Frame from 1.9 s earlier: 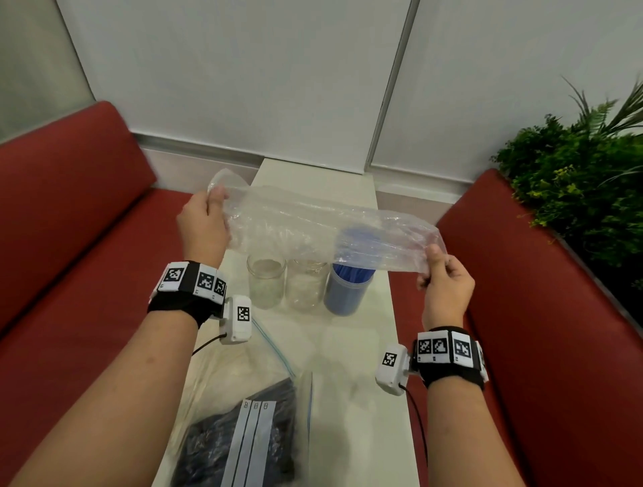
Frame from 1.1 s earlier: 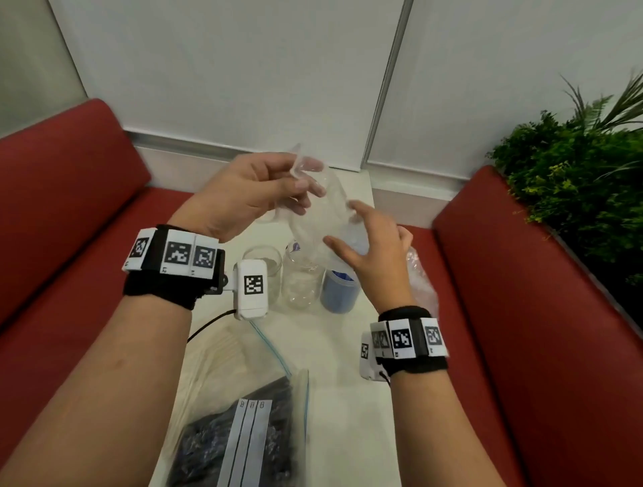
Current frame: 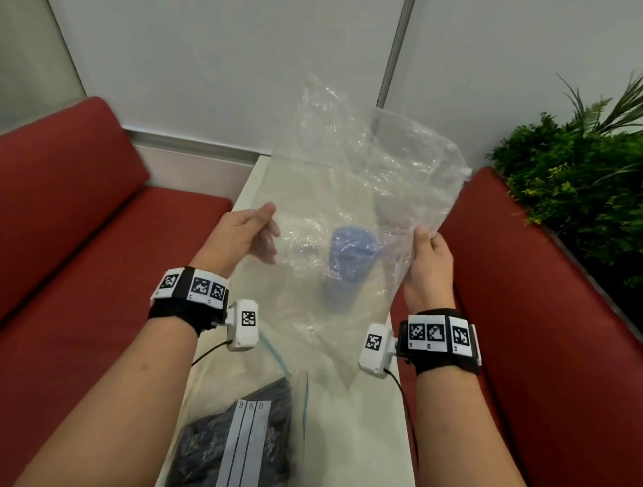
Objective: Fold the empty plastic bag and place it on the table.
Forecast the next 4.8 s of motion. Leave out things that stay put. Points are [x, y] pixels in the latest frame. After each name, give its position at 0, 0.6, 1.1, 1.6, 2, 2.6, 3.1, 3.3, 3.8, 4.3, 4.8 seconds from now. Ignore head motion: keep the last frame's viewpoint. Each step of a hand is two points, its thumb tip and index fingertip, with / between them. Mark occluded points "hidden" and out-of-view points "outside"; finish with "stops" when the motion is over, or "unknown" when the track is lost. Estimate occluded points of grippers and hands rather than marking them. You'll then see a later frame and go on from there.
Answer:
empty clear plastic bag: [357, 216] [323, 274] [312, 265] [307, 275] [303, 274] [309, 279] [311, 279] [327, 266] [338, 272] [377, 379] [386, 415]
left hand: [273, 204]/[278, 232] [256, 192]/[265, 218] [245, 200]/[259, 206] [240, 212]/[257, 223] [228, 214]/[243, 224] [240, 208]/[252, 213] [343, 206]/[340, 211] [306, 210]/[271, 162] [313, 220]/[299, 247] [335, 376]/[324, 358] [317, 453]/[350, 385]
right hand: [420, 231]/[406, 231] [400, 243]/[396, 244] [385, 252]/[376, 246] [381, 240]/[371, 245] [389, 236]/[384, 237] [397, 249]/[401, 258] [320, 260]/[317, 251] [366, 251]/[358, 231] [364, 299]/[360, 299] [404, 389]/[399, 392] [345, 468]/[371, 388]

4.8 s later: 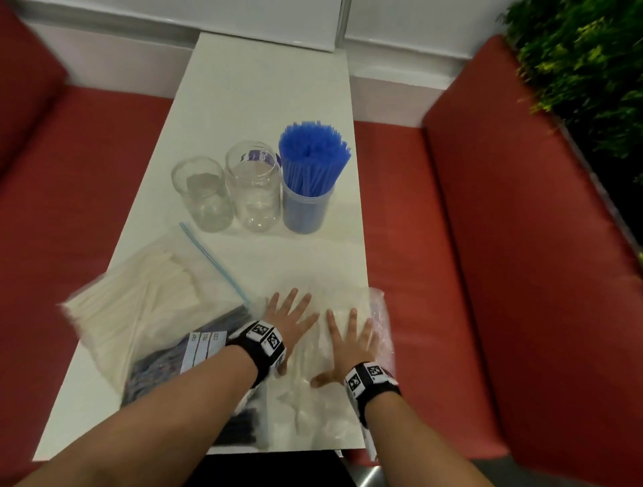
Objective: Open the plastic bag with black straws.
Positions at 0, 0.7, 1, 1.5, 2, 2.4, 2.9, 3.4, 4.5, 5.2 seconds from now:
empty clear plastic bag: [327, 362] [282, 367] stops
zip bag of black straws: [196, 374] [195, 394] [159, 378] outside [38, 251] [52, 263] [83, 263] [118, 224] [120, 243] [118, 252]
left hand: [281, 373]/[316, 307] [240, 311]/[246, 297] [238, 275]/[228, 290] [205, 190]/[192, 202] [217, 192]/[208, 195] [215, 195]/[221, 199] [217, 186]/[221, 194] [198, 184]/[201, 187] [202, 199]/[193, 215] [186, 166]/[192, 192]
right hand: [309, 384]/[336, 310] [249, 325]/[260, 336] [243, 317]/[243, 323] [190, 227]/[182, 217] [210, 182]/[216, 187] [221, 191]/[218, 192] [222, 189]/[219, 196] [254, 198]/[241, 185] [253, 203]/[247, 213] [220, 206]/[232, 213]

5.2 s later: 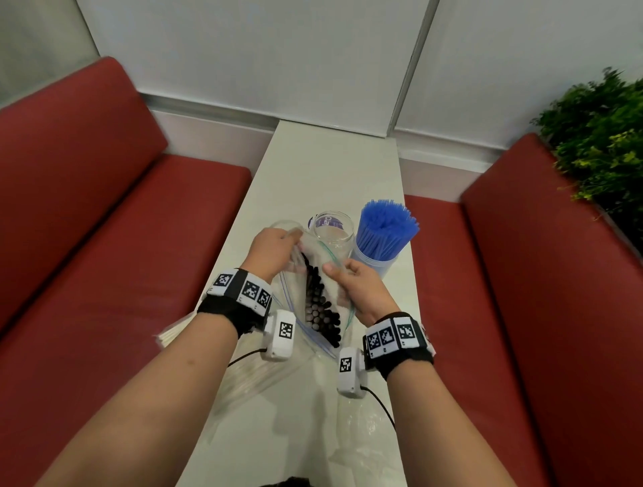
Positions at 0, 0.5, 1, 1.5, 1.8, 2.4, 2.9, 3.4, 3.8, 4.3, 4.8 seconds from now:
left hand: [298, 231]/[300, 250] [307, 250]/[310, 257] [291, 258]/[296, 267] [301, 275]/[302, 273] [291, 277]/[297, 280] [288, 275]/[300, 282] [293, 290]/[305, 296] [300, 286]/[315, 289] [291, 306]/[309, 278] [298, 279]/[305, 289] [302, 246]/[317, 270]
right hand: [325, 264]/[329, 270] [355, 265]/[346, 267] [334, 279]/[336, 296] [357, 297]/[347, 287] [342, 313]/[332, 293] [334, 318]/[324, 291] [339, 289]/[329, 291] [317, 318]/[325, 282] [317, 317]/[328, 275] [335, 281]/[326, 293] [331, 256]/[322, 287]

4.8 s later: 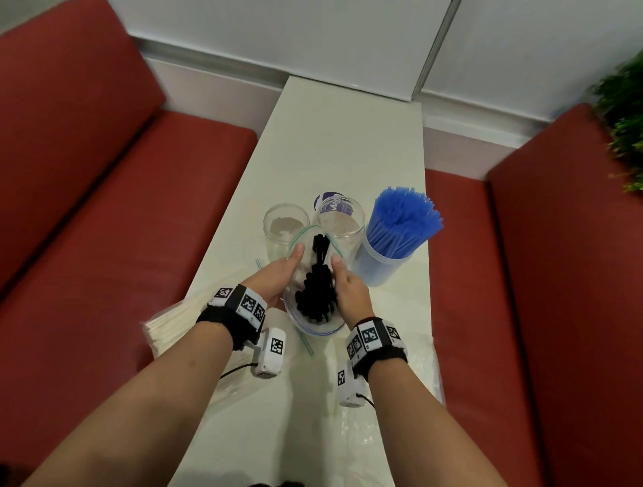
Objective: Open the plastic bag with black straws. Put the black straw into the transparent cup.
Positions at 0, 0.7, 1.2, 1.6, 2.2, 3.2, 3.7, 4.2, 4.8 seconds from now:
bunch of black straws: hidden hidden hidden hidden [330, 292] [348, 267] [379, 158] [350, 210] [336, 223]
left hand: [302, 242]/[319, 267] [295, 244]/[310, 277] [282, 280]/[282, 266] [283, 277]/[290, 273] [277, 283]/[292, 270] [276, 279]/[293, 266] [280, 278]/[295, 268] stops
right hand: [336, 254]/[323, 286] [339, 254]/[324, 263] [334, 293]/[323, 267] [336, 303]/[325, 269] [321, 300]/[326, 292] [336, 266]/[341, 255] [375, 135]/[382, 126] [350, 195]/[358, 181] [342, 256]/[333, 239]

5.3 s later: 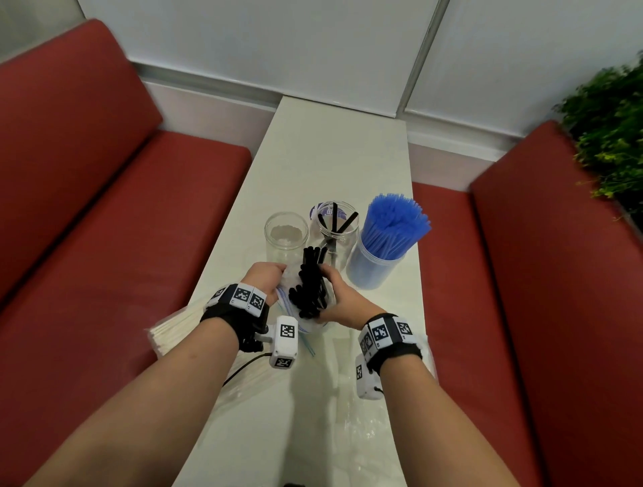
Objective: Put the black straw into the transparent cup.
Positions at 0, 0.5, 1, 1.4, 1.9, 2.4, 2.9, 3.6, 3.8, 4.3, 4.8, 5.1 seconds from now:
zip bag of black straws: [308, 294] [310, 289] [312, 288] [316, 289] [314, 292] [317, 290] [316, 290] [310, 293] [312, 293] [317, 292] [320, 286] [316, 286]
bunch of black straws: hidden [330, 278] [333, 271] [370, 192] [345, 200] [337, 223] [337, 223] [337, 223] [337, 223] [337, 223] [337, 223] hidden
bunch of black straws: hidden hidden hidden hidden hidden hidden hidden [327, 282] [332, 280] [346, 268] [370, 153] [348, 194]
left hand: [288, 278]/[297, 273] [280, 279]/[294, 270] [281, 281]/[296, 271] [283, 283]/[298, 275] [284, 284]/[300, 275] [285, 284]/[302, 274] [285, 282]/[300, 273] [277, 277]/[285, 261] [283, 276]/[290, 279] [291, 273]/[294, 277] [291, 262]/[297, 273] [291, 261]/[295, 274]
right hand: [315, 318]/[317, 266] [323, 280]/[324, 273] [325, 272]/[325, 261] [368, 179]/[373, 167] [338, 192]/[347, 181] [318, 228]/[327, 211] [339, 253]/[322, 237] [323, 290]/[321, 274] [330, 287]/[326, 272] [341, 260]/[338, 259] [371, 140]/[375, 129] [351, 186]/[355, 178]

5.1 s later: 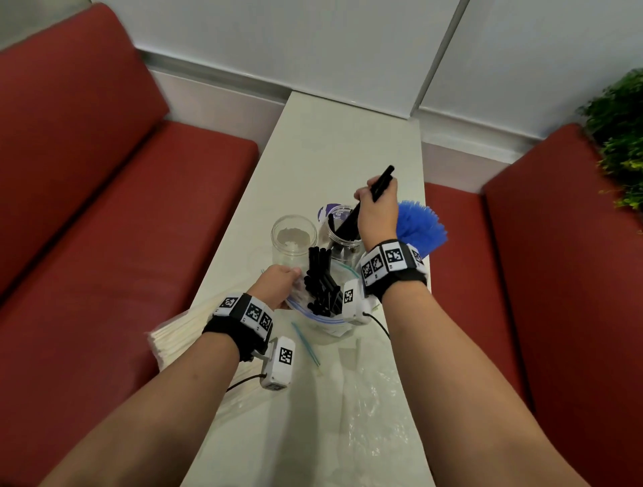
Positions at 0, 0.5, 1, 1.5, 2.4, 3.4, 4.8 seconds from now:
bunch of black straws: [364, 204] [352, 229] [352, 229] [352, 229] [352, 229] hidden hidden
bunch of black straws: hidden hidden hidden [339, 295] [353, 277] [345, 229] [345, 229]
right hand: [365, 193]/[370, 185] [332, 221]/[329, 217] [343, 298]/[335, 275] [331, 305]/[329, 287] [345, 265]/[352, 249] [356, 193]/[371, 170] [323, 318]/[324, 307]

